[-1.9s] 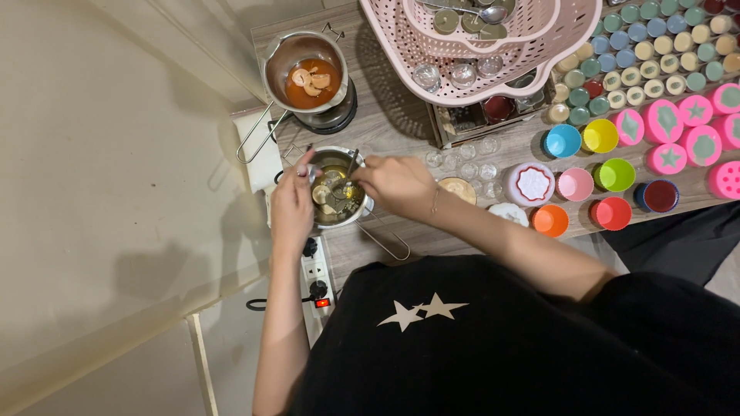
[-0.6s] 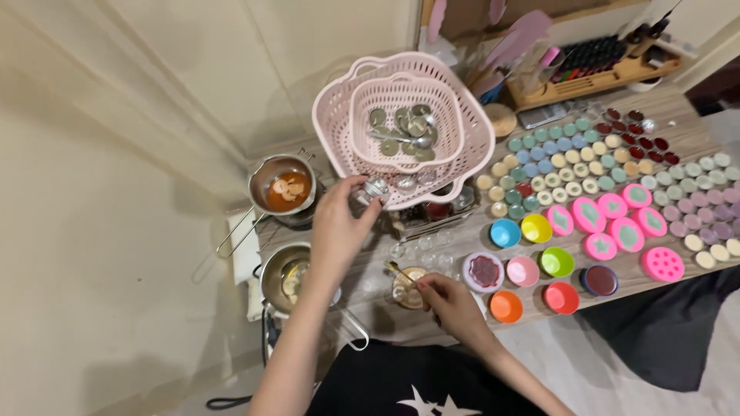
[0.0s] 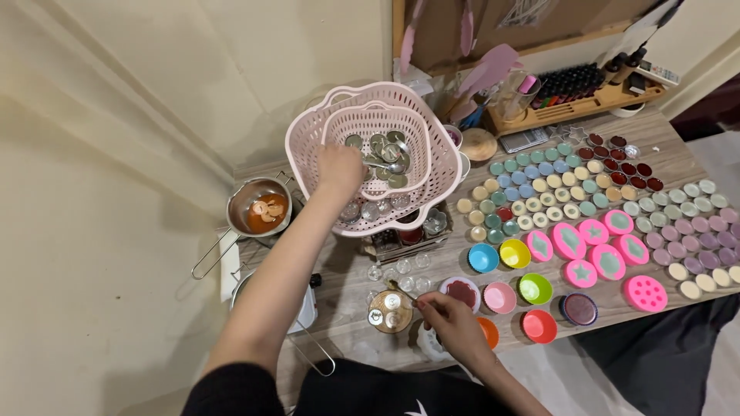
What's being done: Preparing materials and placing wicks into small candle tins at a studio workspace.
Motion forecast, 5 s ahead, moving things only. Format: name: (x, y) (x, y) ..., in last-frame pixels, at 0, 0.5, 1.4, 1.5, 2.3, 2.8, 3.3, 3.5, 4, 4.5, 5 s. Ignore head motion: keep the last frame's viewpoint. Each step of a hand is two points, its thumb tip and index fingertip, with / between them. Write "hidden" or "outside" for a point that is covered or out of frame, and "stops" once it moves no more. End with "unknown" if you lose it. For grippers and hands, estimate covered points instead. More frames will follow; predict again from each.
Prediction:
small gold spoon with white handle: (407, 295) (417, 292) (368, 299) (366, 301) (419, 304) (424, 296) (385, 303) (380, 306) (399, 311) (416, 300) (413, 298)
gray-green wax disc: hidden hidden hidden hidden hidden (366, 154) (264, 293) (269, 305) hidden hidden hidden
left hand: (362, 169)/(351, 163) (350, 165)/(349, 163) (259, 305)/(259, 304) (258, 301)/(254, 307) (392, 168)/(381, 165) (369, 156)/(366, 168) (260, 282)/(262, 295) (265, 301)/(256, 309) (321, 183)/(320, 177) (407, 185)/(395, 171) (401, 187)/(385, 178)
right hand: (421, 306)/(417, 307) (432, 304)/(427, 305) (383, 309)/(379, 310) (383, 312)/(379, 311) (433, 318)/(427, 318) (438, 308)/(432, 308) (402, 313)/(398, 313) (395, 317)/(390, 316) (412, 321)/(407, 322) (430, 313)/(425, 313) (428, 308)/(423, 309)

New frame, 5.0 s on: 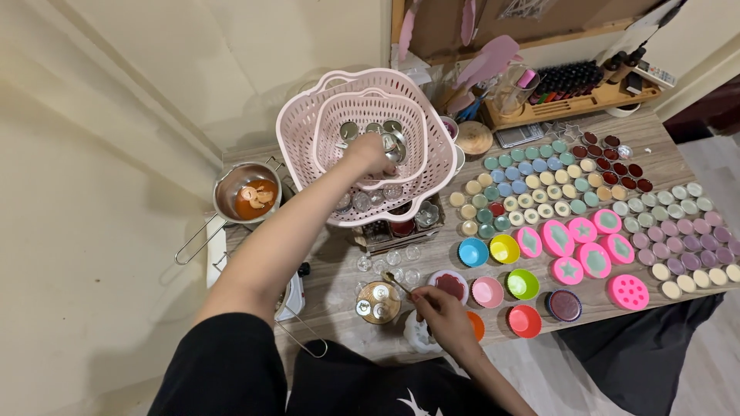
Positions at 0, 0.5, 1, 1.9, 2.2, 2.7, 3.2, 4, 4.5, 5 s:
small gold spoon with white handle: (402, 288) (389, 296) (364, 295) (248, 329) (242, 336) (240, 335) (240, 330) (251, 321) (244, 314) (244, 316)
small silver candle tin: (385, 169) (283, 182) (272, 269) (228, 322) (226, 326) (224, 322) (228, 315) (242, 309) (232, 302) (231, 309)
left hand: (394, 175)/(378, 166) (285, 184)/(303, 182) (257, 269)/(274, 262) (210, 321)/(236, 297) (206, 316)/(236, 302) (212, 306)/(239, 295) (215, 302)/(236, 295) (231, 295)/(253, 294) (213, 288)/(246, 276) (218, 305)/(242, 287)
right hand: (416, 298)/(411, 299) (402, 306)/(398, 305) (379, 304)/(375, 303) (262, 340)/(263, 345) (253, 345)/(256, 355) (251, 343)/(247, 355) (248, 339)/(245, 350) (256, 323)/(255, 338) (250, 317)/(247, 332) (246, 318)/(246, 337)

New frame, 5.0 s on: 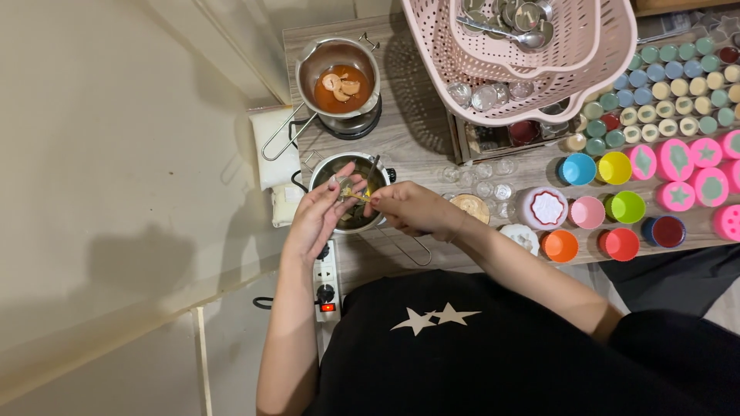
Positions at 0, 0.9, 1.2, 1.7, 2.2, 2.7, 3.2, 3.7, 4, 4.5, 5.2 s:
small gold spoon with white handle: (368, 198) (382, 190) (381, 190) (377, 193) (370, 200) (377, 189) (366, 188) (354, 183) (354, 182) (370, 165) (359, 169)
small silver candle tin: (345, 190) (339, 187) (344, 188) (333, 189) (329, 194) (316, 197) (335, 201) (344, 190) (343, 192) (355, 193) (356, 195)
left hand: (336, 183)/(352, 168) (352, 193)/(323, 152) (359, 197)/(329, 148) (345, 197)/(329, 155) (348, 190)/(332, 177) (302, 183)/(323, 179) (322, 176)/(334, 195) (324, 174)/(339, 189) (327, 176)/(339, 190) (339, 185)/(353, 190) (350, 207)/(351, 182)
right hand: (372, 200)/(369, 219) (392, 197)/(390, 193) (394, 201)/(389, 191) (392, 202)/(384, 192) (384, 209)/(376, 198) (385, 198)/(379, 187) (357, 201)/(358, 202) (351, 202)/(352, 200) (352, 202)/(354, 200) (374, 190)/(368, 190) (362, 194)/(368, 194)

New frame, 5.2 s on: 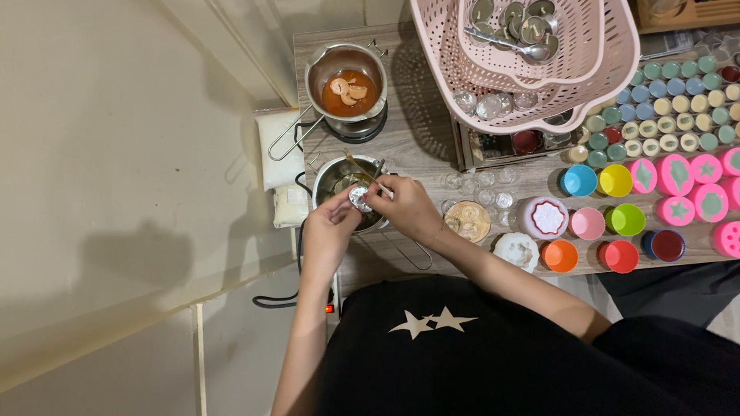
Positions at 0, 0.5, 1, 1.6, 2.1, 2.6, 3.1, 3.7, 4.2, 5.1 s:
small gold spoon with white handle: (367, 173) (364, 176) (367, 182) (402, 196) (415, 201) (408, 196) (420, 196) (415, 196) (391, 199) (354, 210)
small silver candle tin: (361, 199) (358, 201) (361, 208) (344, 163) (443, 74) (460, 97) stops
small silver candle tin: (482, 10) (482, 10) (482, 10) (482, 10) (482, 10) hidden hidden outside (328, 190) (333, 197)
left hand: (357, 211)/(357, 186) (352, 210)/(353, 185) (355, 218)/(359, 191) (386, 170)/(360, 143) (495, 77)/(469, 55) (498, 5)/outside (487, 3)/outside outside (303, 186)/(330, 169) (313, 187)/(340, 175)
right hand: (369, 198)/(374, 198) (368, 199)/(372, 199) (371, 203)/(374, 207) (405, 200)/(408, 205) (415, 209)/(417, 211) (412, 206)/(409, 206) (424, 202)/(417, 203) (421, 205)/(415, 207) (402, 207)/(397, 213) (368, 221)/(364, 228)

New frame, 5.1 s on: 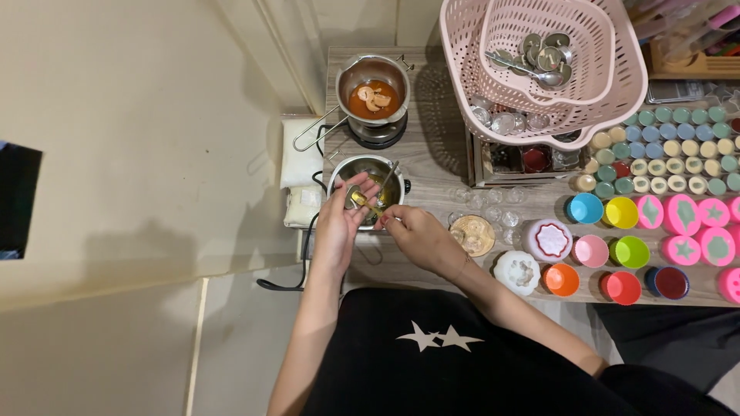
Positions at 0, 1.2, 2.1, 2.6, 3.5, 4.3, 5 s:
small gold spoon with white handle: (375, 209) (364, 181) (373, 165) (387, 175) (484, 211) (511, 215) (495, 217)
small silver candle tin: (355, 196) (362, 198) (328, 197) (307, 196) (484, 102) (507, 125) (507, 125)
left hand: (339, 183)/(364, 177) (348, 188)/(366, 191) (308, 186)/(333, 187) (283, 190)/(303, 166) (512, 102)/(494, 75) (492, 73)/(482, 61) (508, 73)/(501, 59)
right hand: (386, 220)/(381, 228) (365, 198)/(356, 197) (370, 184)/(367, 189) (384, 187)/(390, 199) (484, 227)/(475, 233) (513, 227)/(501, 232) (498, 229)/(487, 235)

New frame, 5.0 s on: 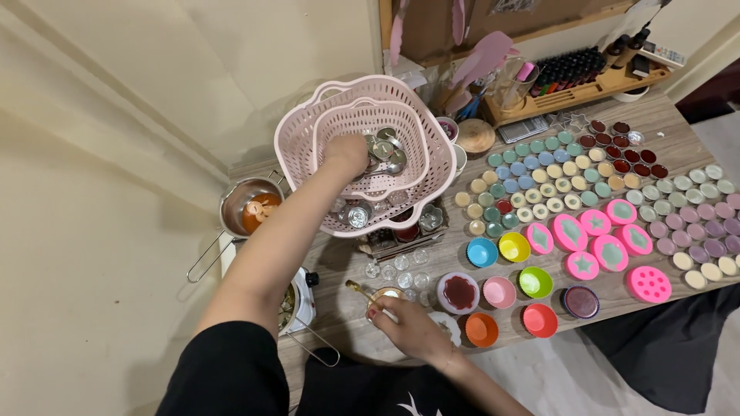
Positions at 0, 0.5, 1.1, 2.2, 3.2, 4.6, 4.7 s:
small gold spoon with white handle: (370, 298) (369, 290) (348, 302) (456, 229) (435, 231) (368, 260) (348, 263)
gray-green wax disc: hidden (289, 155) (239, 289) hidden hidden hidden hidden
small candle tin with pale green wax: hidden hidden hidden hidden hidden (257, 249) (251, 278)
left hand: (363, 160)/(356, 151) (281, 159)/(278, 158) (248, 282)/(236, 294) (328, 170)/(327, 162) (356, 184)/(345, 173) (221, 240)/(255, 216) (221, 274)/(246, 247)
right hand: (370, 312)/(371, 316) (371, 308)/(374, 312) (352, 321)/(356, 326) (463, 241)/(462, 231) (437, 244)/(442, 228) (337, 291)/(341, 273) (294, 310)/(297, 291)

